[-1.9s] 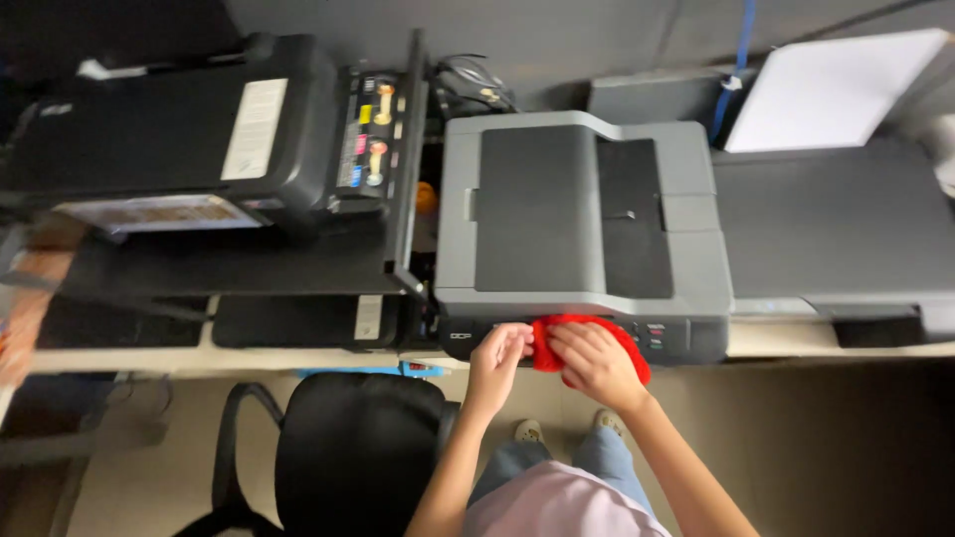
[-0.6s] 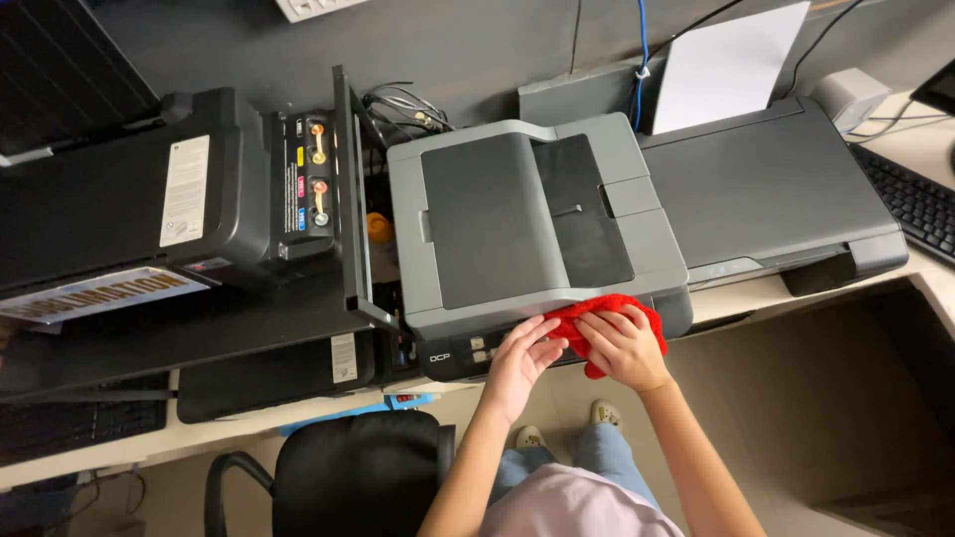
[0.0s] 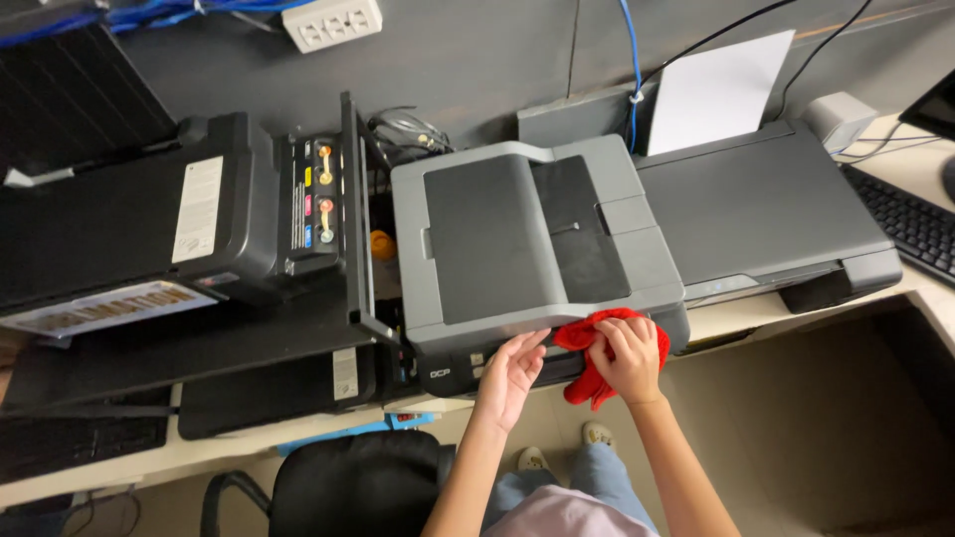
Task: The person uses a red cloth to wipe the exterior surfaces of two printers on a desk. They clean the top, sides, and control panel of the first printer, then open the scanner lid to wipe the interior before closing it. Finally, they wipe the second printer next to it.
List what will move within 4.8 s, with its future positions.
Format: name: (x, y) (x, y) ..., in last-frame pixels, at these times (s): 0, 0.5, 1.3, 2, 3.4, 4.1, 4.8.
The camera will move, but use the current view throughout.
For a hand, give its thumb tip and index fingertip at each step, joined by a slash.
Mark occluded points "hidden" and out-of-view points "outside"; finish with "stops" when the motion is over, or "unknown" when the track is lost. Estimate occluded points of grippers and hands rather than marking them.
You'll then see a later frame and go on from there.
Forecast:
red cloth: (606, 346) (610, 345) (625, 156) (610, 251) (621, 270) (527, 246) (477, 256)
gray scanner lid: (531, 239) (528, 230) (530, 110) (541, 114) (529, 114) stops
left hand: (515, 342)/(530, 334) (502, 341)/(527, 330) (492, 188)/(492, 142) (493, 197)/(503, 154) (565, 291)/(570, 279) (524, 288)/(528, 278) (484, 297)/(481, 281)
right hand: (598, 336)/(597, 324) (575, 331)/(582, 304) (576, 141)/(580, 94) (623, 201)/(638, 206) (601, 253)/(595, 214) (506, 205)/(511, 188) (453, 231)/(457, 223)

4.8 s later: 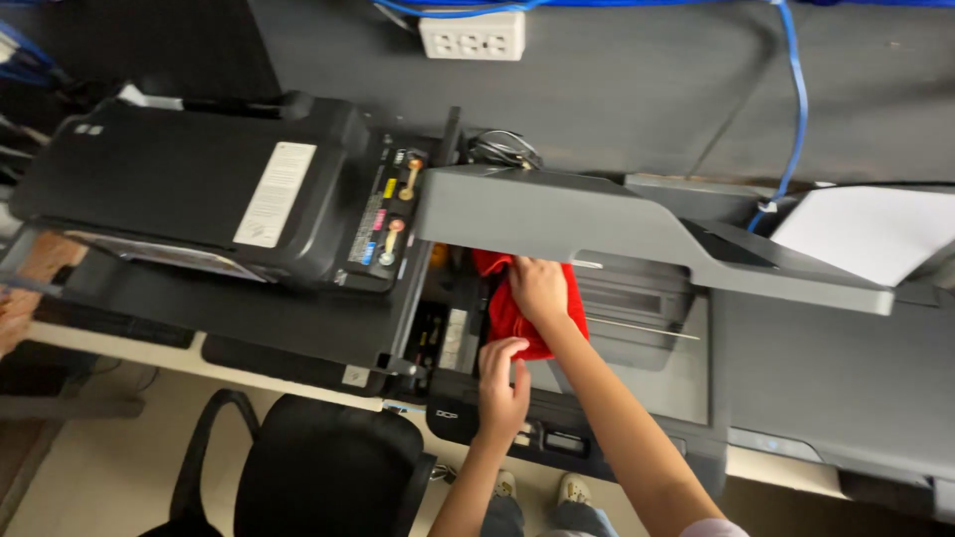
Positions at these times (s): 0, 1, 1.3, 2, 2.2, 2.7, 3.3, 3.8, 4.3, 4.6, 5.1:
red cloth: (528, 301) (517, 308) (529, 283) (511, 336) (516, 365) (520, 278) (526, 402) (530, 326) (514, 335) (545, 405) (563, 363)
left hand: (520, 361)/(523, 344) (512, 356)/(494, 332) (510, 357)/(497, 330) (502, 351)/(480, 331) (505, 358)/(481, 337) (489, 357)/(468, 338) (489, 359)/(471, 337) (491, 360)/(474, 339) (488, 362)/(469, 335) (500, 360)/(491, 337) (572, 377)/(558, 342)
right hand: (514, 268)/(520, 260) (489, 292)/(486, 256) (501, 239)/(503, 233) (475, 327)/(464, 296) (467, 365)/(451, 332) (502, 247)/(495, 217) (490, 386)/(484, 359) (506, 296)/(511, 270) (496, 318)/(488, 287) (505, 397)/(504, 367) (530, 345)/(529, 308)

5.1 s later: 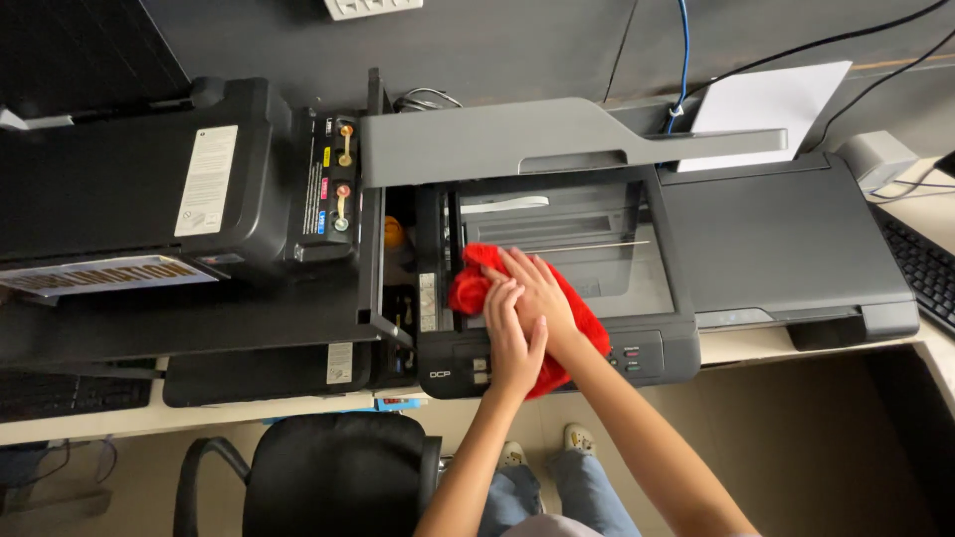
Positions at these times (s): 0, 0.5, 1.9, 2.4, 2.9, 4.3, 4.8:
red cloth: (531, 310) (536, 252) (587, 340) (642, 327) (633, 354) (576, 379) (580, 359)
left hand: (542, 317)/(520, 287) (552, 314)/(531, 281) (552, 347)/(540, 320) (559, 352)/(551, 326) (533, 359)/(530, 341) (529, 409)/(533, 393) (544, 365)/(550, 353)
right hand: (496, 302)/(486, 266) (504, 230)/(501, 198) (570, 331)/(572, 292) (642, 308)/(654, 278) (625, 367)/(641, 337) (560, 416)/(544, 387) (586, 347)/(583, 317)

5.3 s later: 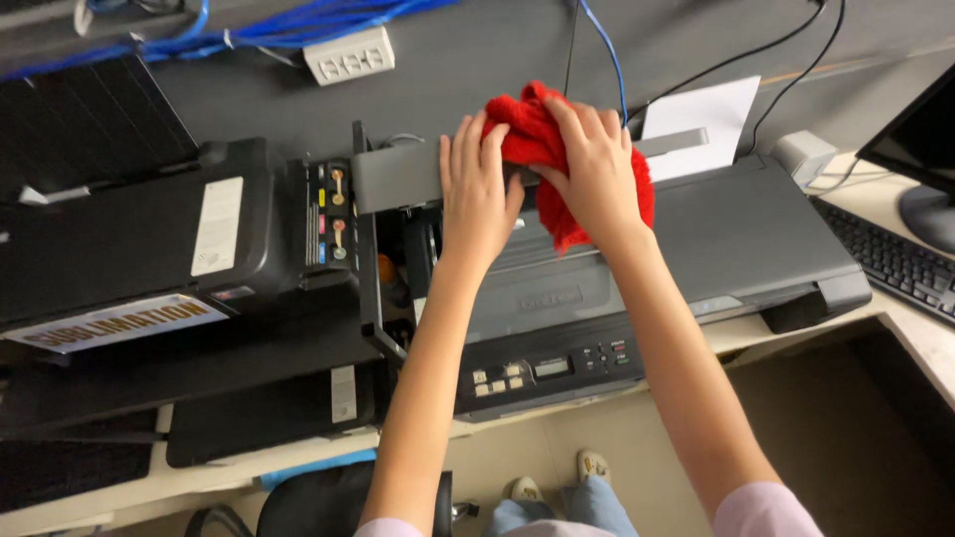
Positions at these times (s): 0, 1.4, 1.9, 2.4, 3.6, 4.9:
red cloth: (567, 161) (582, 315) (580, 333) (585, 338) (545, 252) (512, 418)
gray scanner lid: (528, 161) (537, 251) (535, 260) (531, 259) (534, 251) (534, 251)
left hand: (515, 176)/(504, 126) (539, 326)/(538, 283) (541, 341)/(537, 309) (538, 352)/(540, 323) (548, 347)/(543, 324) (464, 435)/(472, 422)
right hand: (540, 166)/(552, 95) (593, 324)/(585, 270) (597, 340)/(584, 289) (589, 346)/(577, 301) (538, 251)/(532, 217) (510, 456)/(488, 437)

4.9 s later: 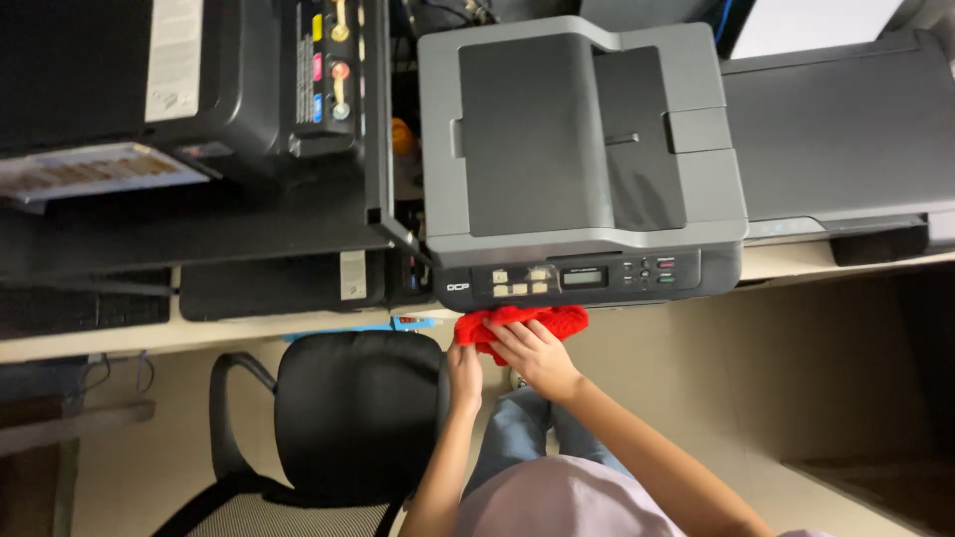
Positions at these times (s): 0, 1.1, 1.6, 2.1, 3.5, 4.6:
red cloth: (519, 325) (505, 305) (511, 307) (571, 319) (594, 330) (600, 316)
left hand: (468, 333)/(477, 322) (485, 316)/(474, 293) (501, 326)/(490, 312) (538, 334)/(537, 317) (574, 308)/(544, 275) (547, 317)/(545, 296)
right hand: (512, 362)/(491, 340) (484, 311)/(484, 274) (504, 322)/(489, 291) (564, 324)/(559, 293) (608, 338)/(603, 301) (587, 315)/(583, 279)

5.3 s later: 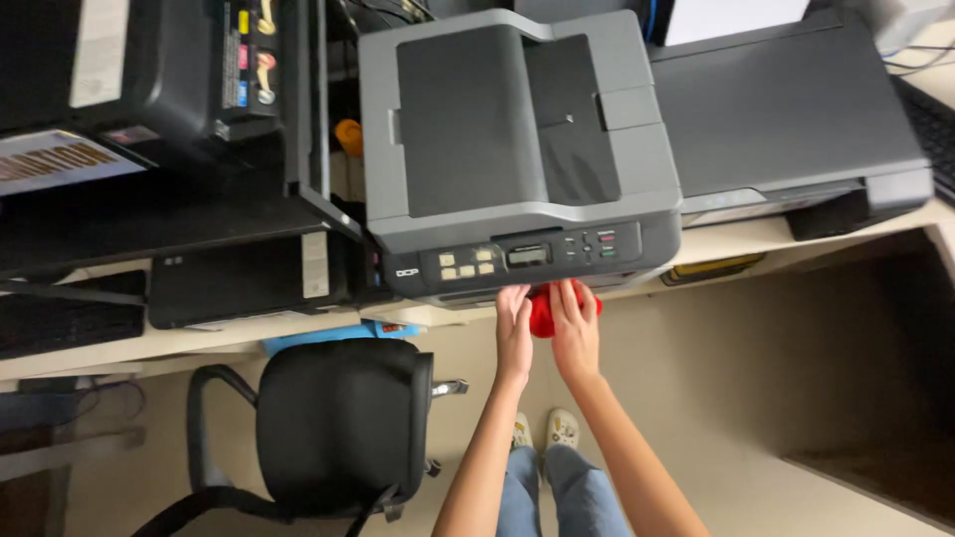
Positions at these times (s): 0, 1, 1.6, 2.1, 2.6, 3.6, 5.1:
red cloth: (561, 310) (602, 291) (606, 289) (614, 331) (624, 359) (678, 346) (624, 182)
left hand: (522, 298)/(516, 278) (584, 313)/(573, 290) (586, 301)/(584, 293) (617, 334)/(594, 285) (601, 353)/(600, 320) (702, 334)/(694, 313) (649, 198)/(632, 163)
right hand: (558, 316)/(555, 281) (589, 298)/(591, 266) (590, 295)/(596, 262) (604, 362)/(652, 314) (655, 353)/(659, 344) (714, 331)/(680, 318) (622, 153)/(617, 132)

